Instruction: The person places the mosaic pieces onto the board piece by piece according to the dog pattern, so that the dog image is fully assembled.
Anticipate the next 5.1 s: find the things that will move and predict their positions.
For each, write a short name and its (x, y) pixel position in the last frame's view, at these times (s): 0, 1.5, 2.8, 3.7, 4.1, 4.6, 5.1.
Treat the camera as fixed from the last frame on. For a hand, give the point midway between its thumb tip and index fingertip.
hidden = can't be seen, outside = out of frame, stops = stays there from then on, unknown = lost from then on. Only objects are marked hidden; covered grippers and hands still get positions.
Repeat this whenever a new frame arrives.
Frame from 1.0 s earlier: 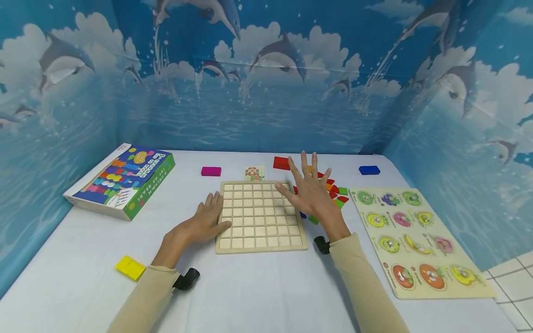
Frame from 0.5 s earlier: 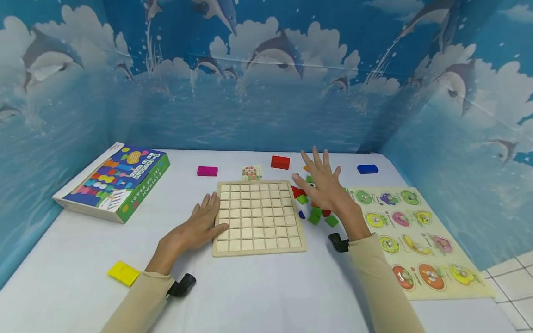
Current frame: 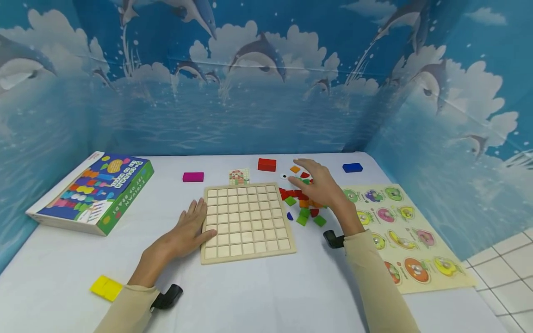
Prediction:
red quarter-circle tile: hidden (296, 195) (245, 190) (222, 193) stops
right hand: (299, 170) (303, 197) (251, 186) (229, 188) (243, 179) (291, 176) (318, 188)

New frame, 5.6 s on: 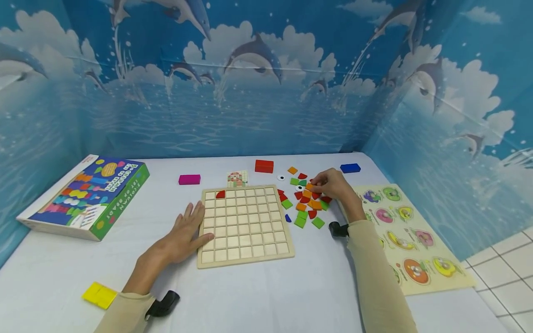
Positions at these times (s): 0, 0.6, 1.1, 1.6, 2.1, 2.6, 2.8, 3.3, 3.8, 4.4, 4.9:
orange square tile: (310, 187) (307, 184) (262, 191) (231, 193) stops
right hand: (319, 188) (318, 181) (272, 186) (241, 189) (235, 190) (233, 190) (241, 186) (288, 183) (292, 198) (292, 202) (295, 204)

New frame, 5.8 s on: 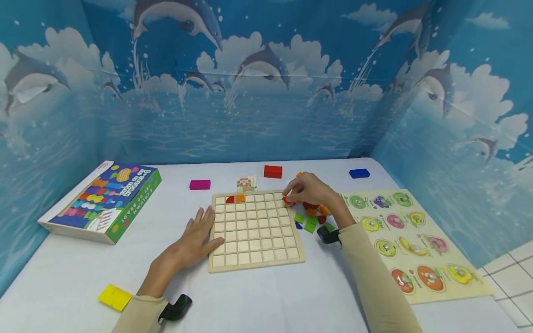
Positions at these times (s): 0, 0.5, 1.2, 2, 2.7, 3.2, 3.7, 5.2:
red quarter-circle tile: (288, 201) (258, 197) (248, 198) stops
red quarter-circle tile: hidden hidden (306, 205) (306, 205) (306, 205) (306, 203) (288, 204) (219, 209)
right hand: (294, 199) (267, 197) (257, 197) (296, 188) (314, 204) (313, 206) (293, 203) (228, 205)

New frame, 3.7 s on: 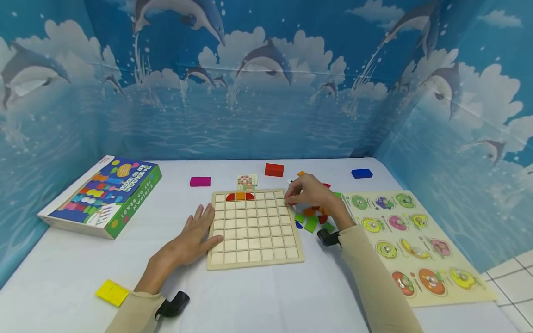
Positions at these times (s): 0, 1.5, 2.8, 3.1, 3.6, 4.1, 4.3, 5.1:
red quarter-circle tile: (289, 203) (219, 206) stops
white round eye tile: (305, 195) (305, 195) hidden hidden (306, 192) (306, 192) (295, 188) (231, 202)
right hand: (294, 202) (229, 203) (281, 194) (303, 193) (313, 196) (313, 195) (301, 190) (240, 201)

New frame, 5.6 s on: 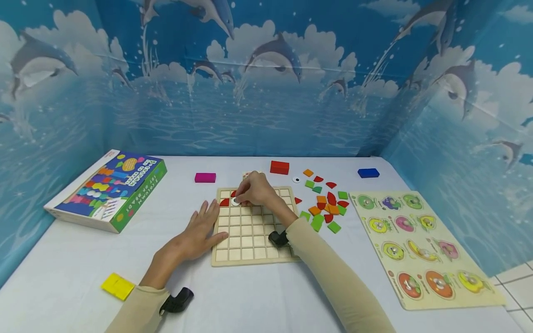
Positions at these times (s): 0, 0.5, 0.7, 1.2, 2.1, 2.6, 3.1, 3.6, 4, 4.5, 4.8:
red triangle tile: (298, 201) (298, 201) (298, 201) (298, 201) (297, 200) (297, 200) (298, 200) (293, 196) (259, 201) (246, 203) (246, 203)
right hand: (243, 200) (245, 200) (257, 194) (296, 192) (306, 202) (306, 203) (306, 203) (299, 195) (266, 198) (252, 200) (252, 202)

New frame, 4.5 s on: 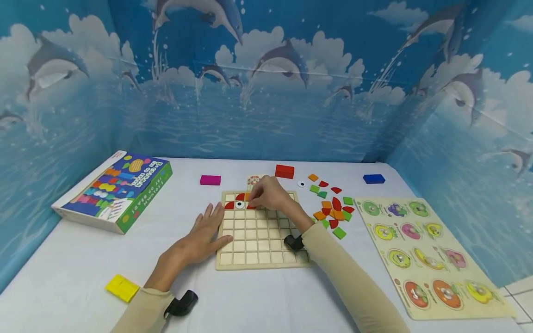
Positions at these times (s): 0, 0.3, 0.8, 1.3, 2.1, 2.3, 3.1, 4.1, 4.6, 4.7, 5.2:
white round eye tile: (301, 183) (301, 183) (301, 183) (302, 183) (302, 183) (302, 186) (301, 190) (262, 204) stops
right hand: (257, 204) (257, 205) (258, 206) (282, 188) (309, 183) (308, 186) (309, 190) (273, 203) stops

